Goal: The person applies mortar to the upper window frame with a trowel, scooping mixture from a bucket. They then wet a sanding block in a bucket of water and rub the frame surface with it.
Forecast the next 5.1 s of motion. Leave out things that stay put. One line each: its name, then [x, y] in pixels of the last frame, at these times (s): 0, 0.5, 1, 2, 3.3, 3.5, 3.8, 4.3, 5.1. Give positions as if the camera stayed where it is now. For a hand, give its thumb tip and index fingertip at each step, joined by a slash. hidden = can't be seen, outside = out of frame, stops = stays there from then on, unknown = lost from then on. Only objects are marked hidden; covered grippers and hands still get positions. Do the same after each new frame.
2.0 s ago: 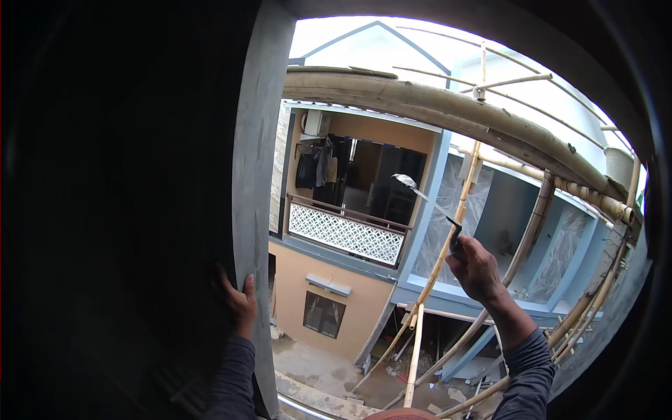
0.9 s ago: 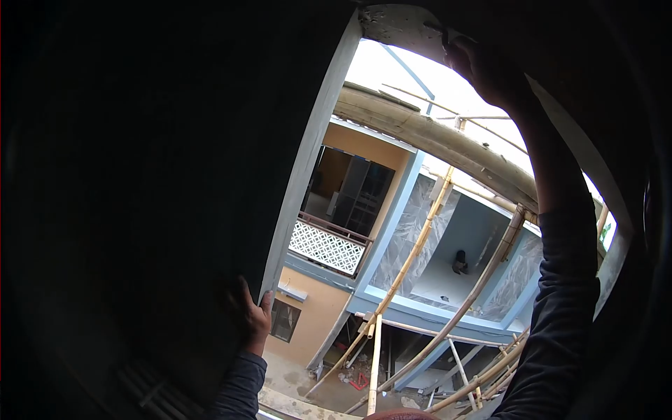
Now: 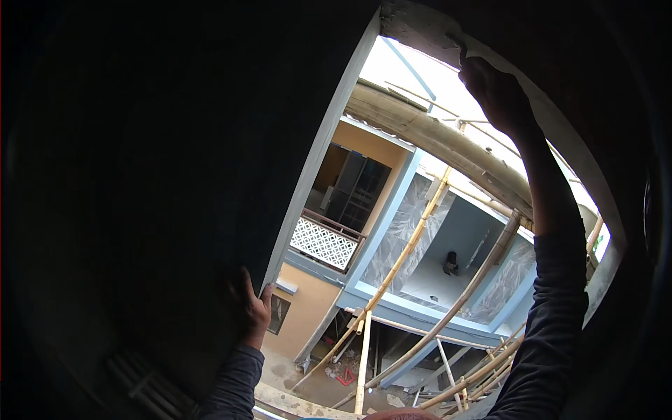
metal trowel with wooden handle: [441, 34] [459, 50] [431, 40] [440, 37] [424, 39] [466, 56] [422, 50] [402, 32] [420, 42]
right hand: [463, 74]/[469, 66] [474, 94]/[478, 86] [448, 78]/[451, 63] [463, 78]/[467, 67] [436, 84]/[442, 81] [461, 100]/[467, 99] [417, 88]/[423, 86] [384, 59]/[388, 60] [412, 78]/[416, 77]

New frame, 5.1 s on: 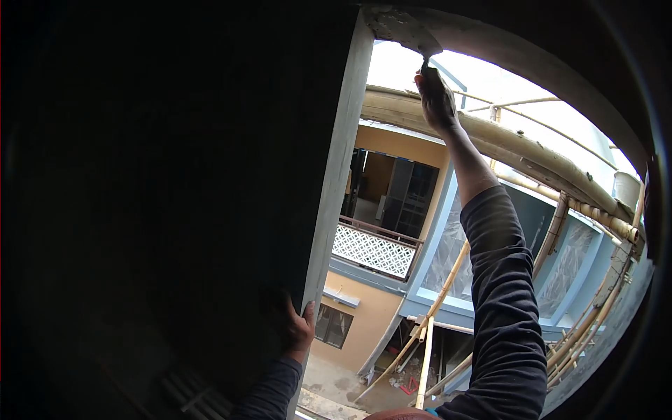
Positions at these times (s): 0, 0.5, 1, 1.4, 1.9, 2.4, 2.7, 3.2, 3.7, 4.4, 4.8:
metal trowel with wooden handle: [414, 36] [453, 100] [467, 331] [445, 364] [458, 389] [458, 394] [459, 394] [455, 386] [473, 176] [401, 31] [458, 79]
left hand: [312, 302]/[282, 289] [309, 301]/[281, 287] [313, 286]/[282, 271] [407, 83]/[393, 64] [395, 43]/[359, 20] [403, 51]/[371, 25] [413, 44]/[375, 24] [415, 73]/[398, 58] [318, 217]/[264, 191] [326, 240]/[286, 215] unknown
right hand: [417, 75]/[421, 73] [457, 155]/[459, 152] [455, 357]/[450, 359] [435, 390]/[433, 389] [446, 410]/[439, 415] [444, 416]/[439, 418] [446, 417]/[442, 418] [442, 407]/[439, 409] [483, 225]/[486, 221] [407, 64]/[411, 64] [463, 112]/[469, 111]

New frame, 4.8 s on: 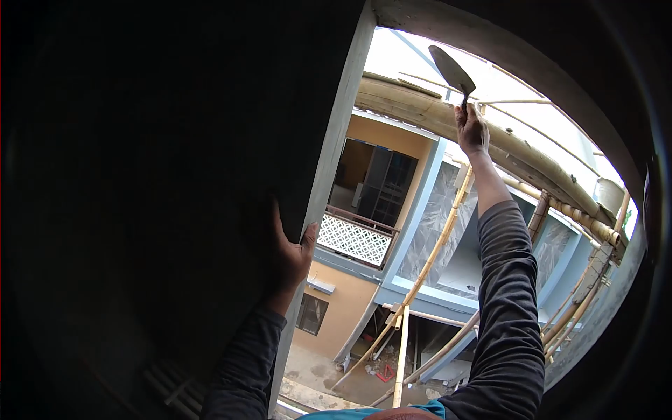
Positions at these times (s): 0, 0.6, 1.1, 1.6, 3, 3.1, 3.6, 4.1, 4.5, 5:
metal trowel with wooden handle: [455, 72] [425, 16] [408, 26] [518, 67] [505, 57] [501, 52] [502, 75] [527, 37] [504, 49] [514, 58]
right hand: [457, 105]/[463, 105] [430, 53]/[434, 51] [407, 60]/[416, 60] [497, 95]/[499, 96] [507, 102]/[505, 110] [503, 95]/[504, 104] [510, 115]/[498, 130] [535, 63]/[523, 77] [507, 97]/[517, 99] [513, 102]/[521, 104]

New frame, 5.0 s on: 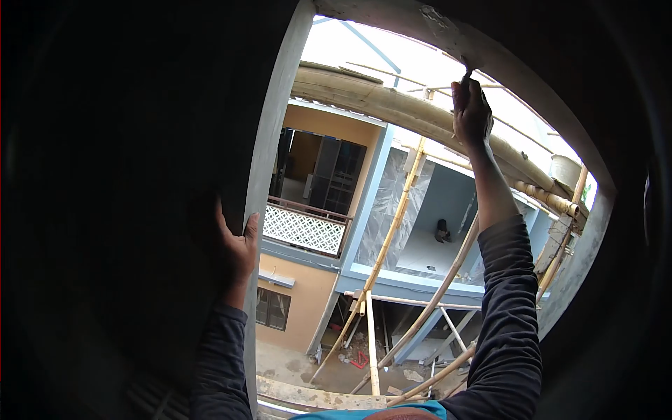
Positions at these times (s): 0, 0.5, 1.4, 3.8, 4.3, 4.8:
metal trowel with wooden handle: [456, 40] [458, 44] [472, 42] hidden hidden outside

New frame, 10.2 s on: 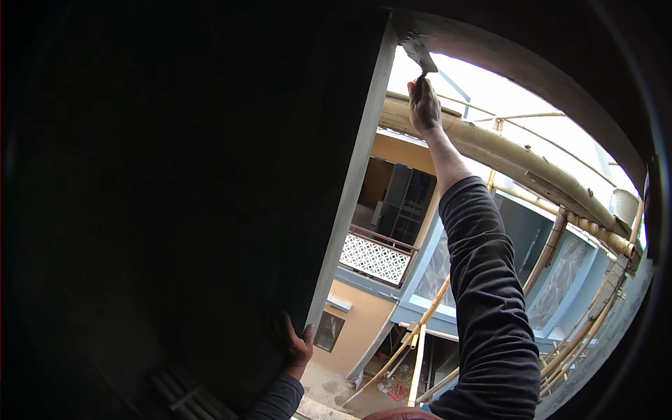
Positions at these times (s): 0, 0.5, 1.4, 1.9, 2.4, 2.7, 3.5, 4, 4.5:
metal trowel with wooden handle: [420, 56] [472, 63] [489, 82] [489, 84] [446, 51] [511, 73] [474, 61] [450, 93] [423, 75]
right hand: [410, 81]/[416, 82] [460, 90]/[462, 89] [476, 105]/[479, 105] [486, 111]/[489, 112] [457, 84]/[462, 84] [490, 98]/[493, 98] [462, 89]/[463, 89] [460, 124]/[469, 124] [418, 106]/[428, 109]

